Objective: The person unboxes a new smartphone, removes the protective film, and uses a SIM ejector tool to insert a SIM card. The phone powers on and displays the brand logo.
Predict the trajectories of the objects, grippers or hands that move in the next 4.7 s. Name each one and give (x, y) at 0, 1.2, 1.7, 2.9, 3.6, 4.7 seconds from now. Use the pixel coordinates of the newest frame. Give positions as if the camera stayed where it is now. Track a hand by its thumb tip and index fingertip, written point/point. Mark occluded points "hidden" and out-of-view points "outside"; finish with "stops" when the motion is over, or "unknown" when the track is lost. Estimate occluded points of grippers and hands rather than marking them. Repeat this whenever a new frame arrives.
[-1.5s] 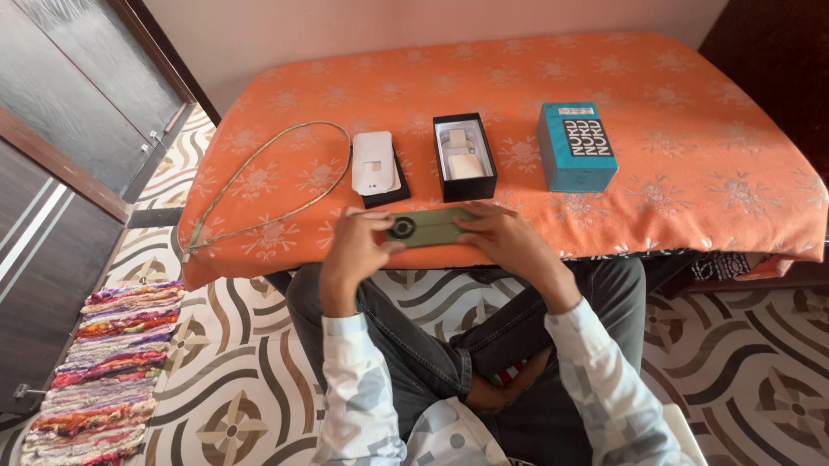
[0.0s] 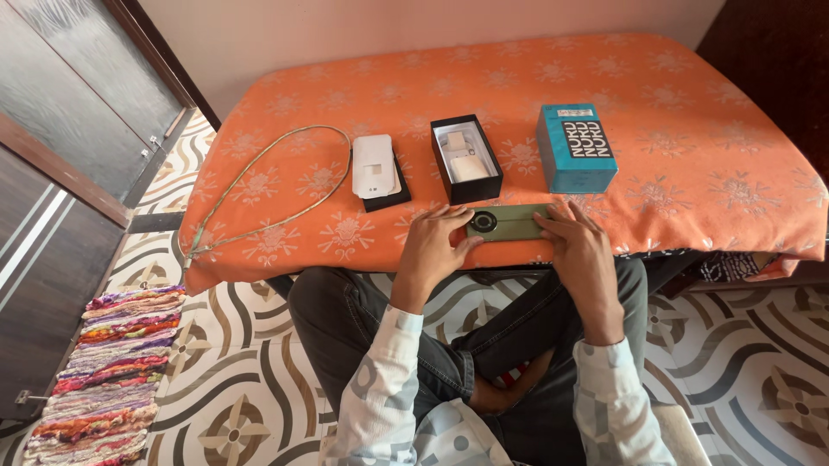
green smartphone: (510, 223) (496, 227) (444, 235) (476, 215) (466, 220) (472, 223)
left hand: (484, 241)/(471, 211) (467, 243)/(455, 215) (419, 259)/(406, 219) (459, 243)/(430, 207) (440, 247)/(425, 198) (445, 243)/(425, 193)
right hand: (549, 231)/(538, 213) (533, 241)/(518, 217) (471, 255)/(468, 231) (507, 195)/(507, 191) (490, 242)/(495, 199) (507, 243)/(508, 198)

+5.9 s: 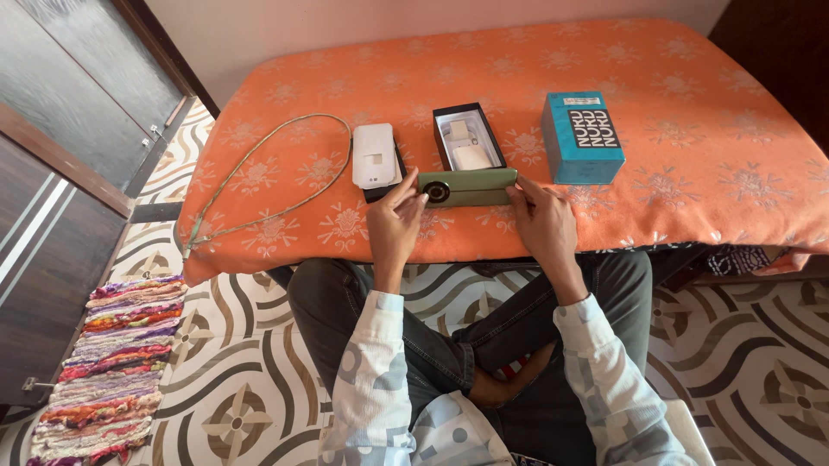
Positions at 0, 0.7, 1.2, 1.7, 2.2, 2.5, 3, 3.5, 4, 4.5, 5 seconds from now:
green smartphone: (468, 188) (470, 192) (468, 191) (465, 194) (462, 208) (460, 210) stops
left hand: (424, 196)/(413, 170) (422, 188)/(416, 187) (426, 192)/(417, 185) (416, 196)/(413, 185) (425, 227)/(415, 196) (437, 239)/(409, 189) (451, 233)/(423, 181) (474, 237)/(448, 194) (475, 236)/(446, 195) (475, 234)/(446, 194) (471, 221)/(445, 192)
right hand: (510, 189)/(516, 175) (509, 194)/(515, 181) (512, 194)/(517, 182) (509, 195)/(512, 181) (506, 222)/(504, 191) (494, 232)/(503, 186) (489, 231)/(501, 185) (490, 221)/(500, 183) (488, 128)/(473, 126) (477, 135)/(474, 131) (492, 135)/(493, 133)

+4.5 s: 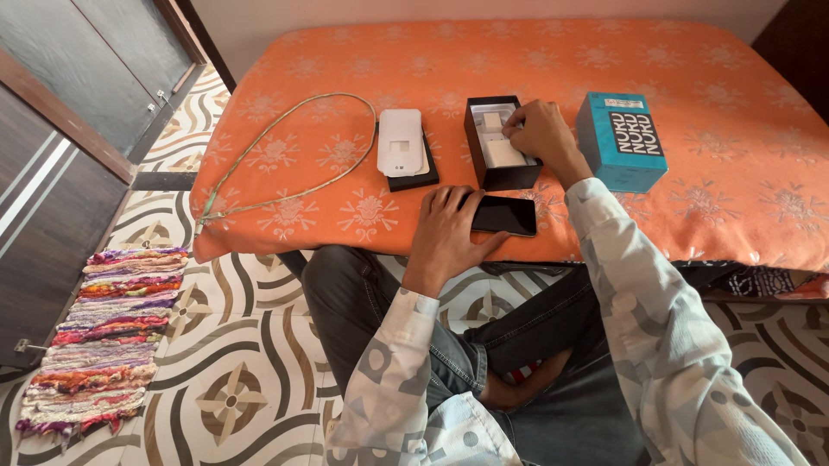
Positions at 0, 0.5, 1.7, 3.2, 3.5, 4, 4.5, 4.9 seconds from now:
metal SIM ejector pin: hidden (528, 132) (537, 223) (544, 234) (540, 235) hidden hidden hidden
left hand: (507, 237)/(478, 192) (505, 224)/(479, 190) (533, 231)/(525, 225) (534, 234)/(540, 234) (528, 231)/(533, 230) (515, 228)/(524, 229) (512, 238)/(513, 238) (508, 227)/(502, 236)
right hand: (511, 132)/(507, 127) (534, 134)/(534, 132) (560, 229)/(551, 214) (563, 241)/(569, 249) (567, 232)/(568, 239) (539, 235)/(532, 227) (536, 243)/(534, 241) (531, 242)/(532, 242)

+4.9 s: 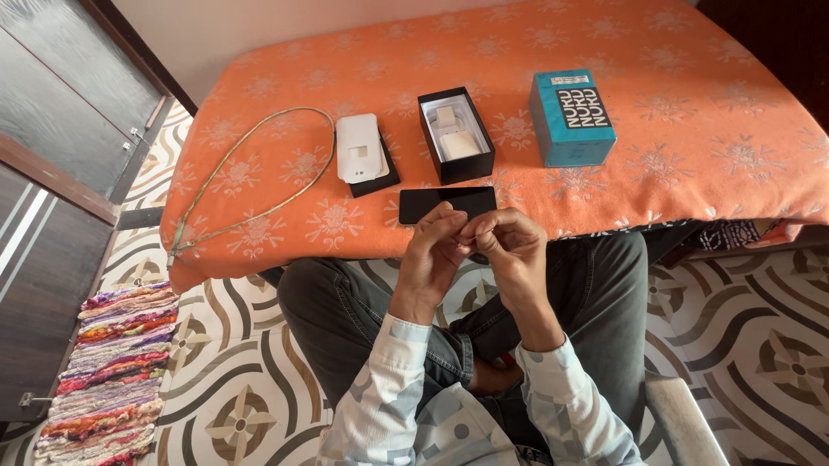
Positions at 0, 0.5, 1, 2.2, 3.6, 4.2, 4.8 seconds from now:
left hand: (456, 216)/(452, 226) (465, 224)/(460, 228) (465, 225)/(460, 232) (459, 212)/(461, 209) (456, 217)/(453, 208) (455, 218)/(452, 207) (460, 224)/(457, 213)
right hand: (480, 227)/(481, 228) (486, 220)/(485, 218) (483, 224)/(485, 223) (510, 210)/(509, 212) (492, 220)/(481, 209) stops

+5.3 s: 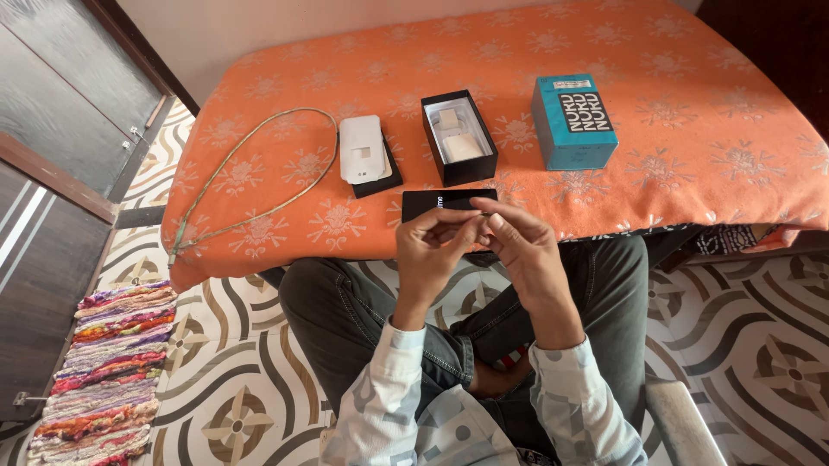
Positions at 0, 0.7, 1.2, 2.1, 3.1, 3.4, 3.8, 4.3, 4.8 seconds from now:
green smartphone: (448, 203) (448, 203) (448, 203) (452, 206) (452, 207) (452, 207) (435, 202) (414, 203) (412, 204)
metal SIM ejector pin: (477, 219) (487, 219) (487, 220) (501, 200) (494, 213) (496, 213) (482, 216) (463, 228) (451, 231)
left hand: (476, 223)/(478, 215) (475, 220)/(481, 215) (470, 220)/(472, 212) (447, 220)/(424, 181) (441, 229)/(409, 171) (446, 232)/(411, 174) (435, 229)/(387, 159) (369, 208)/(369, 171) (371, 213)/(376, 175)
right hand: (500, 219)/(483, 205) (503, 218)/(494, 217) (508, 213)/(497, 200) (526, 202)/(518, 204) (503, 214)/(497, 216) (507, 211)/(498, 215) (496, 216)/(486, 222) (474, 229)/(463, 232) (458, 237)/(458, 226)

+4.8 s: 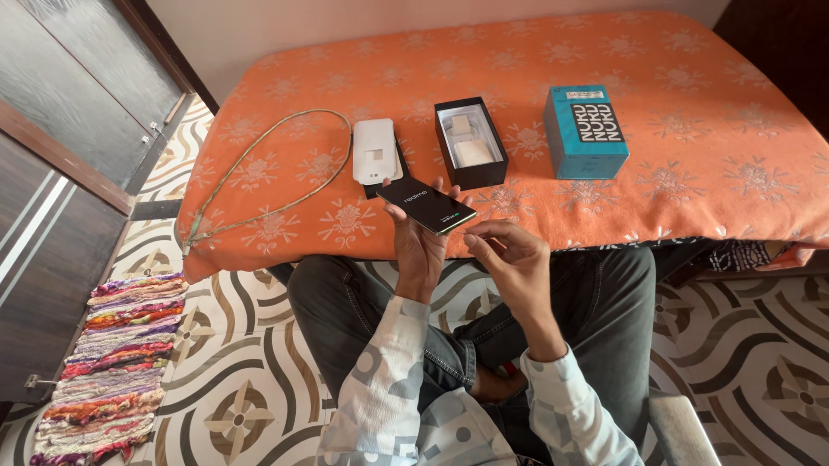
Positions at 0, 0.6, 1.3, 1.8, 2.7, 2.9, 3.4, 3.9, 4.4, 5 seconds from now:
green smartphone: (426, 205) (426, 202) (418, 200) (407, 200) (415, 197) (420, 198) (437, 202) (470, 205) (481, 214) (486, 222)
metal SIM ejector pin: (464, 233) (458, 233) (456, 236) (446, 239) hidden hidden hidden hidden hidden hidden
left hand: (385, 212)/(392, 176) (388, 212)/(408, 172) (381, 208)/(374, 174) (370, 205)/(367, 173) (382, 202)/(371, 168) (387, 200)/(377, 164) (402, 204)/(409, 155) (442, 210)/(422, 163) (465, 227)/(436, 169) (475, 234)/(449, 173)
right hand: (471, 239)/(471, 229) (467, 241)/(476, 233) (464, 243)/(468, 234) (454, 246)/(457, 235) (520, 216)/(514, 202) (512, 217)/(510, 201) (435, 259)/(472, 202) (497, 237)/(457, 230) (534, 231)/(471, 243) (534, 243)/(473, 255)

